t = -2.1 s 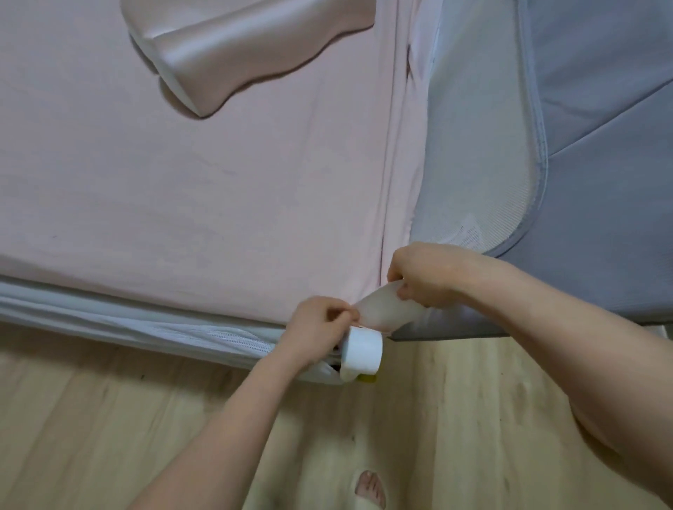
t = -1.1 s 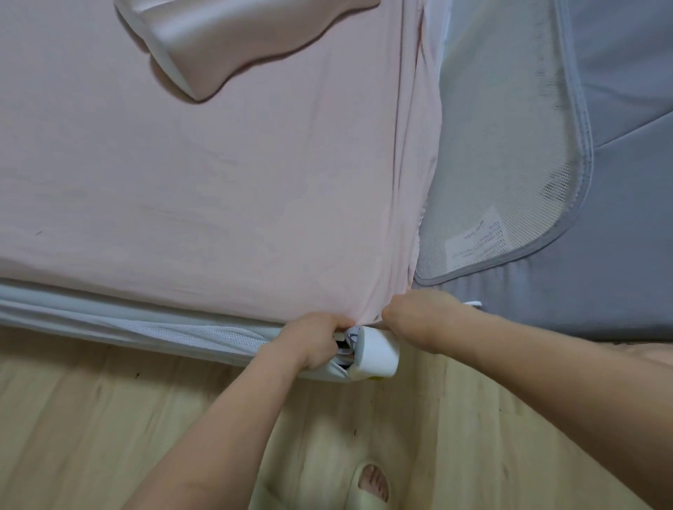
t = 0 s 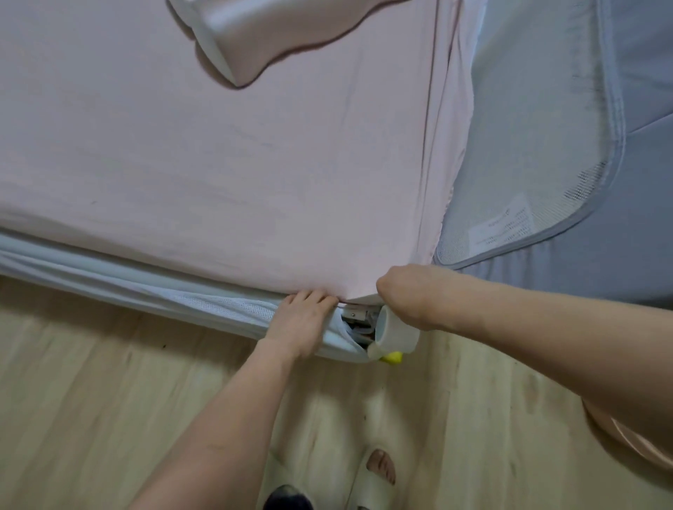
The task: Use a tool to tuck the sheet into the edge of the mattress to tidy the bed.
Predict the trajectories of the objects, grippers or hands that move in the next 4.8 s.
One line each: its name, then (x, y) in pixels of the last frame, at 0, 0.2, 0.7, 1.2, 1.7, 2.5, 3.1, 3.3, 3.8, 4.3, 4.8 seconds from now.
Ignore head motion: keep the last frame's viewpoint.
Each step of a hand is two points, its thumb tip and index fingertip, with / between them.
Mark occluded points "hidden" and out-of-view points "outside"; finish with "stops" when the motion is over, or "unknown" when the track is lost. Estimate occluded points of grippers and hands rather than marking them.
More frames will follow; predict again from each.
white plastic sheet-tucking paddle: (373, 300) (366, 298) (363, 297) (360, 294) (369, 290) (440, 103) (440, 60) (379, 47) (394, 80) (381, 83) outside
pink bed sheet: (247, 152) (259, 159) (248, 149) (223, 142) (222, 78) outside outside outside outside outside outside
left hand: (318, 316)/(340, 291) (325, 314)/(340, 291) (320, 314)/(333, 308) (309, 303)/(314, 300) (311, 283)/(317, 292) (402, 146)/(418, 129) (398, 105)/(412, 101) (365, 110)/(349, 77) (386, 133)/(386, 105) (345, 111)/(326, 82) (400, 94)/(399, 109)
right hand: (401, 290)/(391, 289) (391, 290)/(382, 287) (382, 293)/(378, 294) (379, 293)/(381, 296) (377, 283)/(379, 287) (455, 132)/(456, 126) (463, 89)/(456, 93) (381, 81)/(389, 77) (404, 116)/(408, 103) (391, 115)/(391, 104) (484, 1)/(482, 5)

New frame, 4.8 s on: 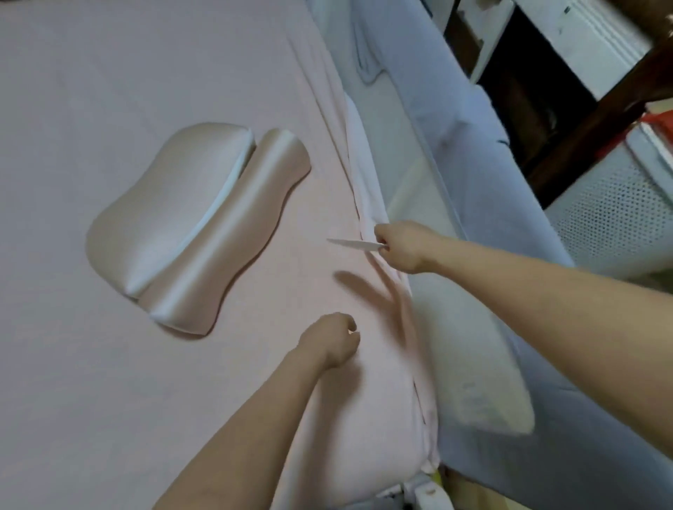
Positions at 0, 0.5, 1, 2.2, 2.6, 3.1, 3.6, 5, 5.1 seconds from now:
white plastic sheet-tucking paddle: (364, 245) (457, 304) (423, 417) (408, 387) (412, 382) (443, 392) (425, 390) (376, 287) (371, 272)
pink bed sheet: (179, 210) (179, 210) (281, 360) (339, 320) (342, 315) (358, 328) (332, 347) (299, 254) (299, 242)
left hand: (353, 328)/(354, 324) (446, 368)/(436, 369) (438, 456)/(431, 456) (430, 403)/(421, 415) (438, 418)/(419, 410) (460, 451)/(452, 436) (447, 454)/(431, 442) (407, 317)/(398, 317) (416, 317)/(406, 308)
right hand: (387, 247)/(387, 250) (465, 262)/(462, 277) (404, 379)/(410, 388) (394, 367)/(394, 362) (398, 368)/(398, 354) (438, 386)/(431, 382) (418, 375)/(418, 381) (358, 273)/(346, 270) (354, 261)/(342, 260)

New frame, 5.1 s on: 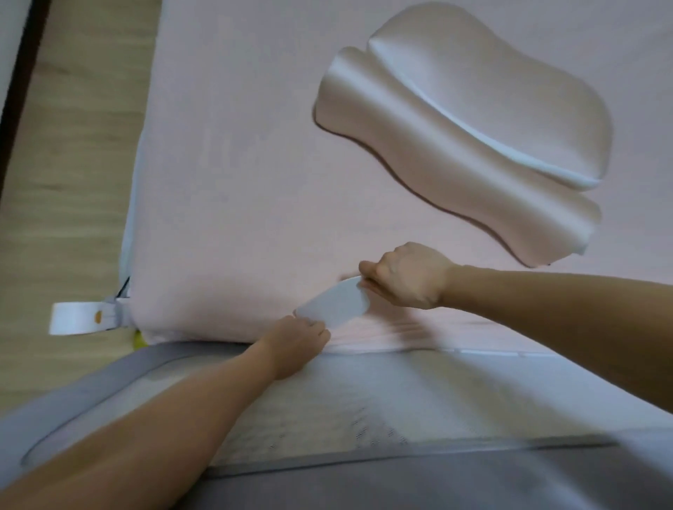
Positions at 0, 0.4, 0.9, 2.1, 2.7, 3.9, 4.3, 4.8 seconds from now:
white plastic sheet-tucking paddle: (339, 301) (344, 312) (327, 328) (300, 341) (301, 343) (245, 339) (214, 340) (341, 327)
pink bed sheet: (379, 189) (376, 207) (366, 209) (358, 214) (353, 207) (337, 211) (306, 203) (349, 194)
left hand: (285, 359)/(299, 348) (309, 347)/(304, 350) (300, 356)/(290, 366) (260, 359)/(268, 351) (264, 356)/(269, 352) (205, 356)/(219, 337) (190, 351)/(208, 328) (296, 340)/(298, 338)
right hand: (355, 277)/(365, 267) (353, 291)/(360, 280) (347, 309)/(329, 305) (322, 353)/(319, 357) (326, 331)/(298, 332) (265, 341)/(264, 340) (226, 336)/(228, 334) (350, 316)/(348, 312)

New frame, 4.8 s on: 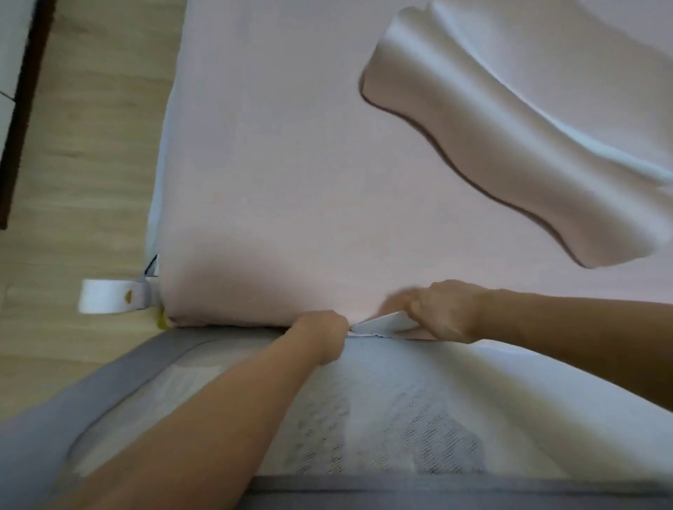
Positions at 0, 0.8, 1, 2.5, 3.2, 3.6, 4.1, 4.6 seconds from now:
white plastic sheet-tucking paddle: (389, 323) (469, 306) (482, 301) (474, 339) (470, 338) (473, 339) (464, 340) (463, 335)
pink bed sheet: (405, 179) (444, 197) (448, 198) (478, 205) (473, 206) (468, 211) (466, 212) (458, 209)
left hand: (335, 331)/(335, 329) (420, 340)/(392, 346) (417, 349)/(418, 348) (431, 340)/(425, 343) (411, 340)/(411, 338) (412, 339)/(415, 338) (406, 338)/(412, 333) (402, 338)/(402, 332)
right hand: (403, 312)/(396, 307) (499, 289)/(493, 293) (513, 291)/(504, 292) (488, 337)/(475, 335) (500, 327)/(488, 330) (508, 337)/(488, 337) (494, 339)/(477, 339) (487, 340)/(475, 339)

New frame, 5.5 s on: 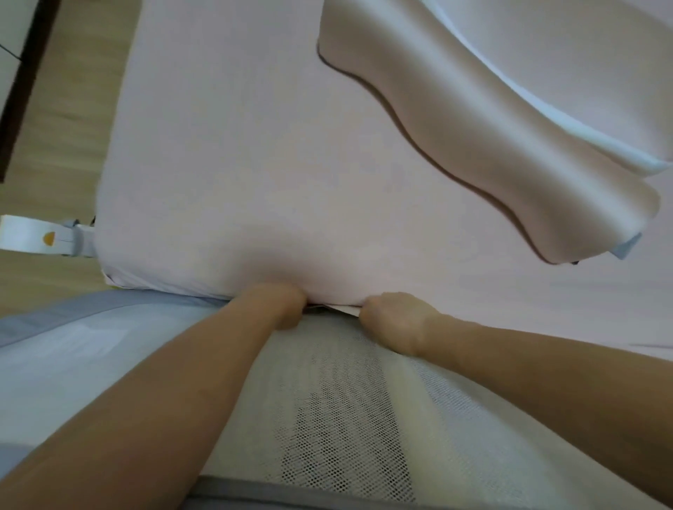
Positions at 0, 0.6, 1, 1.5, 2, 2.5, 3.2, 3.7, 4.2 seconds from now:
white plastic sheet-tucking paddle: (349, 310) (311, 306) (489, 329) (524, 335) (484, 329) (446, 324) outside outside outside
pink bed sheet: (384, 174) (378, 156) (463, 184) (633, 213) (647, 213) (498, 238) outside outside outside
left hand: (290, 309)/(293, 310) (294, 303)/(286, 299) (407, 317)/(407, 314) (459, 355)/(460, 338) (445, 339)/(437, 339) (404, 322)/(397, 317) (575, 369)/(562, 360) outside/(666, 351) (664, 368)/(646, 364)
right hand: (376, 310)/(370, 315) (325, 301)/(322, 302) (509, 320)/(485, 318) (557, 338)/(537, 332) (536, 332)/(520, 333) (466, 321)/(455, 317) outside outside outside

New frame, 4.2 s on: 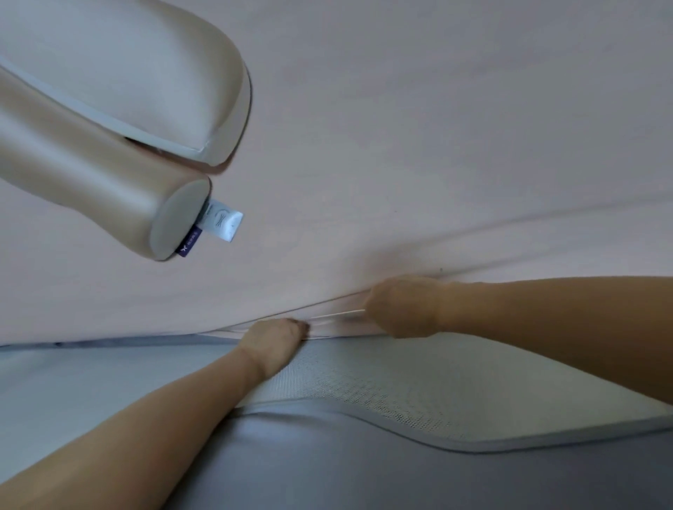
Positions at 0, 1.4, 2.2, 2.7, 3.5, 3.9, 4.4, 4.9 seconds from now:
white plastic sheet-tucking paddle: (347, 312) (308, 326) (310, 325) (291, 324) (227, 330) (347, 313) (418, 314) (388, 309)
pink bed sheet: (357, 174) (316, 170) (313, 177) (303, 183) (272, 181) (306, 155) (448, 154) (403, 166)
left hand: (304, 331)/(306, 328) (282, 354)/(274, 354) (279, 331)/(286, 329) (267, 344)/(274, 333) (179, 288)/(187, 272) (261, 301)/(295, 271) (386, 277)/(400, 230) (359, 284)/(397, 244)
right hand: (377, 307)/(377, 310) (328, 319)/(325, 322) (336, 319)/(333, 323) (310, 316)/(308, 318) (250, 324)/(251, 332) (370, 305)/(370, 300) (445, 308)/(431, 311) (411, 302)/(396, 301)

